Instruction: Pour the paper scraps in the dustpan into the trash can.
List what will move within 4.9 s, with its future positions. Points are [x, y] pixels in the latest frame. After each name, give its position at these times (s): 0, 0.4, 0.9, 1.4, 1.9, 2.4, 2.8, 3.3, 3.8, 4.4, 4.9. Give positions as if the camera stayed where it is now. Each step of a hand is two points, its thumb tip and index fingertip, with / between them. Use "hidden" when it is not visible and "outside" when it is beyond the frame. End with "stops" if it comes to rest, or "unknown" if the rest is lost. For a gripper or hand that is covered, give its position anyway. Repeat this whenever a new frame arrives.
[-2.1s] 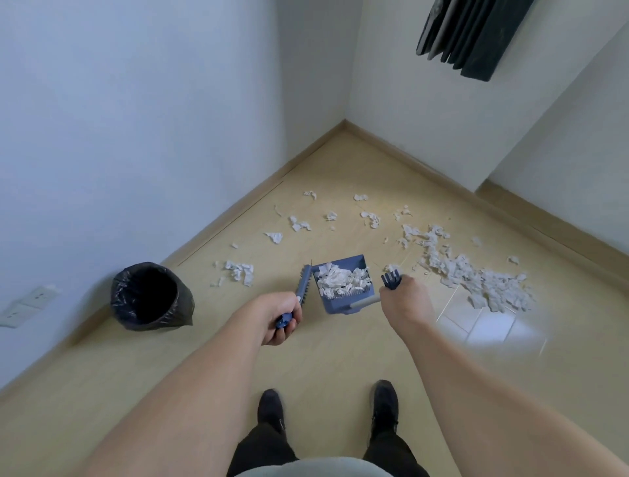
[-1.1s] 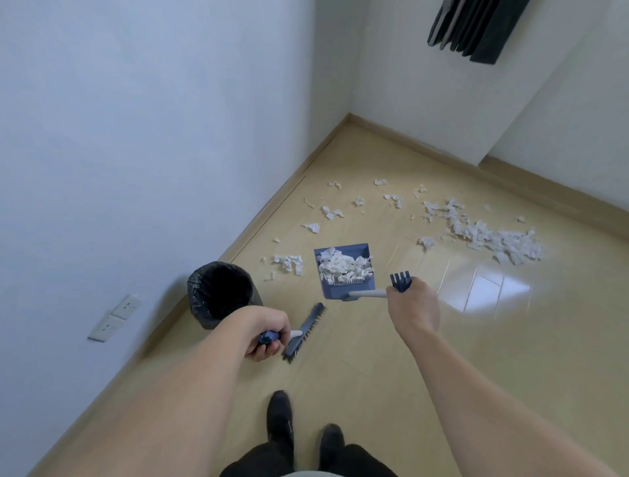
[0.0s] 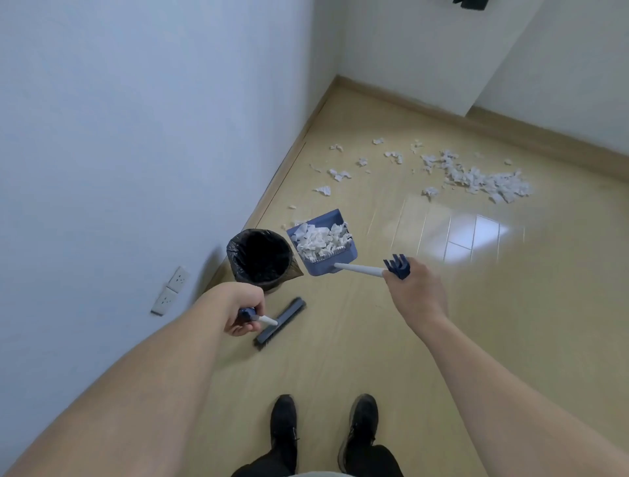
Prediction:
blue broom with white handle: [274, 323] [251, 336] [241, 345] [234, 342] [235, 340] [237, 340] [239, 340] [241, 342] [243, 346] stops
blue long-handled dustpan: [325, 246] [289, 238] [252, 258] [238, 252] [234, 253] [236, 244] [236, 244] [232, 245] [232, 252] [221, 247] [215, 248]
bunch of white paper scraps: [320, 241] [279, 237] [243, 261] [232, 259] [228, 262] [232, 257] [229, 264] [228, 269] [234, 283] [265, 269] [265, 269]
left hand: [256, 318]/[255, 324] [208, 321]/[215, 326] [196, 339]/[201, 344] [191, 336]/[196, 339] [190, 334]/[197, 336] [191, 335]/[197, 339] [199, 331]/[203, 334] [200, 334]/[205, 337] [204, 338]/[210, 340] [212, 343]/[214, 347] [211, 340]/[213, 345]
right hand: [389, 270]/[392, 272] [362, 260]/[362, 255] [320, 275]/[312, 271] [312, 265]/[296, 268] [308, 262]/[300, 269] [311, 259]/[306, 264] [312, 260]/[307, 269] [310, 258]/[307, 265] [311, 272]/[311, 279] [304, 269]/[303, 274] [303, 273]/[305, 276]

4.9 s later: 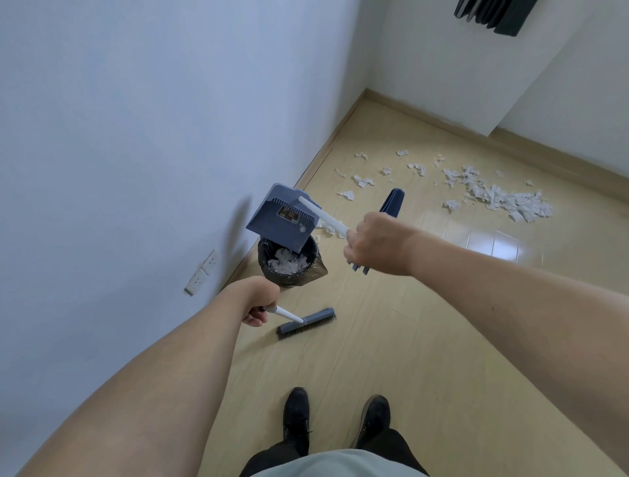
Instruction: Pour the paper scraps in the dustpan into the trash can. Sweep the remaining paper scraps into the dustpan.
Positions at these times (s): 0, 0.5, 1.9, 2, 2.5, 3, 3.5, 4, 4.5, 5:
blue broom with white handle: [296, 319] [296, 320] [403, 271] [415, 254] [391, 167] [378, 144] [369, 133] [384, 125] [394, 135] [425, 115]
blue long-handled dustpan: [287, 216] [291, 225] [457, 202] [468, 202] [453, 177] [423, 157] [407, 162] [406, 155] [420, 159] [441, 145]
bunch of white paper scraps: [331, 230] [331, 230] [331, 230] [331, 230] [331, 230] [331, 230] [331, 230] [411, 137] [416, 154] [442, 144]
left hand: [266, 306]/[267, 311] [264, 308]/[268, 312] [400, 245]/[397, 251] [404, 232]/[405, 238] [387, 171]/[389, 175] [379, 152]/[381, 153] [361, 143]/[358, 147] [363, 120]/[359, 124] [383, 143]/[381, 145] [410, 113]/[406, 117]
right hand: [366, 246]/[366, 250] [365, 257]/[369, 258] [508, 203]/[503, 198] [517, 199]/[511, 195] [489, 178]/[483, 174] [452, 159]/[445, 159] [429, 173]/[426, 174] [429, 166]/[426, 167] [443, 168]/[439, 167] [463, 154]/[461, 156]

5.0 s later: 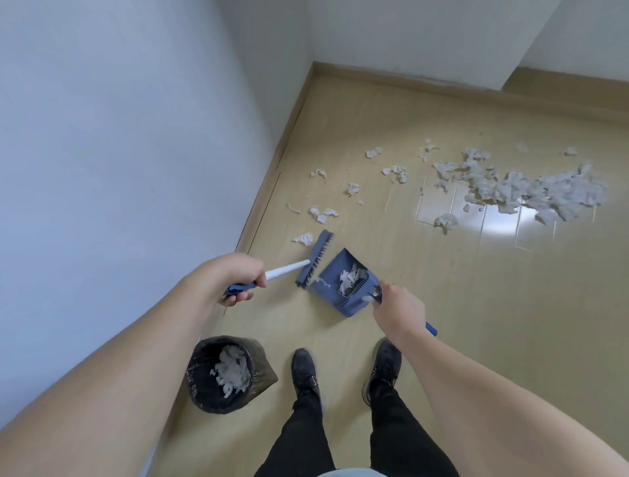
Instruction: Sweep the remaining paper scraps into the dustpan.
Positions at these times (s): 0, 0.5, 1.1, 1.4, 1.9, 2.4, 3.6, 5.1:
blue broom with white handle: [293, 267] [326, 247] [291, 160] [312, 140] [301, 108] [358, 119] [414, 104] [416, 31]
blue long-handled dustpan: [347, 282] [359, 250] [376, 199] [376, 166] [389, 141] [419, 143] [430, 135] [451, 76]
bunch of white paper scraps: [349, 279] [359, 244] [378, 196] [378, 162] [392, 139] [421, 139] [426, 129] [455, 80]
left hand: [257, 285]/[253, 290] [301, 278]/[299, 281] [280, 192]/[281, 196] [298, 163]/[299, 164] [299, 129]/[298, 136] [347, 145]/[349, 154] [392, 118]/[391, 122] [382, 39]/[379, 44]
right hand: [384, 297]/[383, 300] [384, 266]/[383, 265] [417, 207]/[415, 207] [414, 171]/[413, 171] [433, 147]/[433, 145] [459, 145]/[456, 144] [462, 144]/[461, 145] [488, 75]/[486, 77]

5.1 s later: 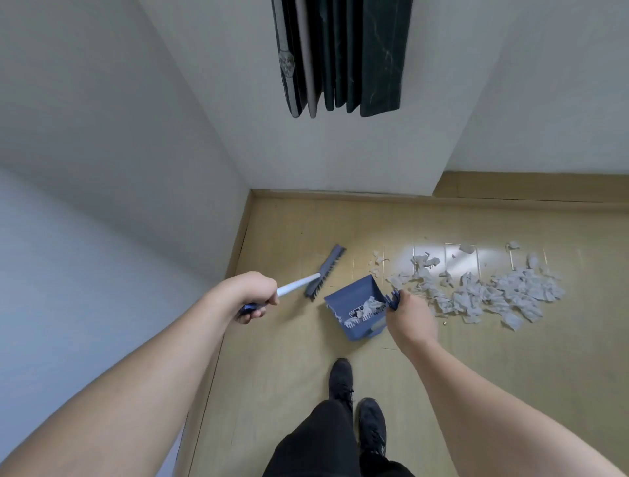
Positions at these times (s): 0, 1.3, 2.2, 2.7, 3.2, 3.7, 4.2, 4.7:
blue broom with white handle: [307, 280] [419, 294] [589, 463] [579, 418] outside [550, 328] [544, 251] [609, 231]
blue long-handled dustpan: [359, 308] [509, 320] outside outside outside outside outside outside
bunch of white paper scraps: [364, 312] [516, 324] outside outside outside outside outside outside
large pile of white paper scraps: [486, 292] [486, 292] [486, 292] [486, 292] [486, 292] [486, 292] [486, 292] outside
left hand: [269, 301]/[269, 303] [403, 322]/[395, 316] outside [580, 462]/[570, 457] outside [566, 365]/[571, 366] [569, 276]/[583, 277] outside/[626, 263]
right hand: [396, 307]/[395, 308] [584, 341]/[600, 350] outside outside outside outside outside outside

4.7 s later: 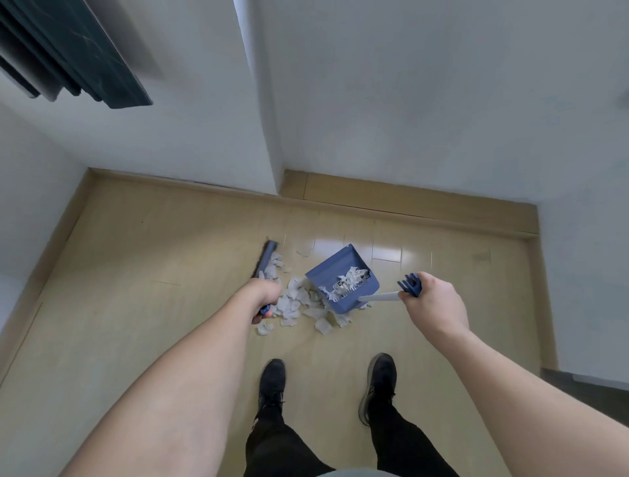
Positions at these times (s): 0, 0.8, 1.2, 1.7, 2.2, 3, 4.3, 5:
blue broom with white handle: [263, 269] [342, 236] [384, 249] [389, 238] [399, 249] [486, 285] [511, 326] [520, 330]
blue long-handled dustpan: [344, 280] [439, 250] [455, 247] [465, 241] [482, 254] [549, 312] [525, 331] [527, 331]
bunch of white paper scraps: [348, 282] [443, 253] [459, 250] [468, 243] [485, 257] [554, 314] [520, 330] [522, 329]
large pile of white paper scraps: [300, 300] [373, 292] [375, 291] [365, 291] [354, 296] [343, 304] stops
left hand: [270, 296]/[274, 301] [342, 269]/[337, 271] [368, 281]/[362, 279] [375, 268]/[368, 269] [378, 271]/[376, 271] [465, 314]/[459, 315] [503, 361]/[498, 363] [508, 361]/[503, 363]
right hand: [407, 290]/[410, 291] [498, 255]/[500, 256] [507, 250]/[508, 250] [517, 244]/[520, 246] [549, 261]/[556, 263] [601, 318]/[592, 312] [569, 333]/[561, 327] [578, 336]/[567, 335]

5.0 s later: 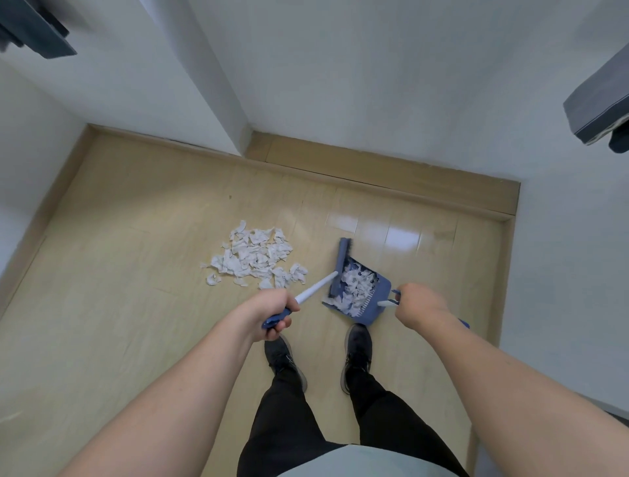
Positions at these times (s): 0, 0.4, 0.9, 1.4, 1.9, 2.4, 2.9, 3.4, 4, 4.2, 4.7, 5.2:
blue broom with white handle: [321, 283] [319, 251] [351, 271] [350, 257] [360, 259] [261, 232] [165, 261] [81, 284] outside outside outside outside
blue long-handled dustpan: [360, 292] [367, 294] [376, 293] [389, 283] [384, 289] [329, 261] [231, 257] [136, 277] [8, 308] outside outside outside
bunch of white paper scraps: [355, 289] [362, 290] [373, 290] [384, 280] [382, 285] [328, 257] [229, 251] [135, 272] [5, 302] outside outside outside
left hand: [292, 309]/[293, 311] [289, 284]/[288, 287] [316, 290]/[315, 294] [330, 277]/[328, 279] [324, 282]/[323, 285] [234, 270]/[238, 270] [149, 285]/[155, 286] [78, 312]/[84, 312] outside outside outside outside
right hand: [407, 303]/[400, 302] [418, 309]/[413, 310] [431, 309]/[425, 308] [434, 303]/[433, 301] [424, 309]/[417, 306] [362, 285]/[367, 285] [265, 281]/[267, 276] [190, 289]/[179, 294] [53, 322]/[54, 327] [33, 343]/[36, 344] outside outside

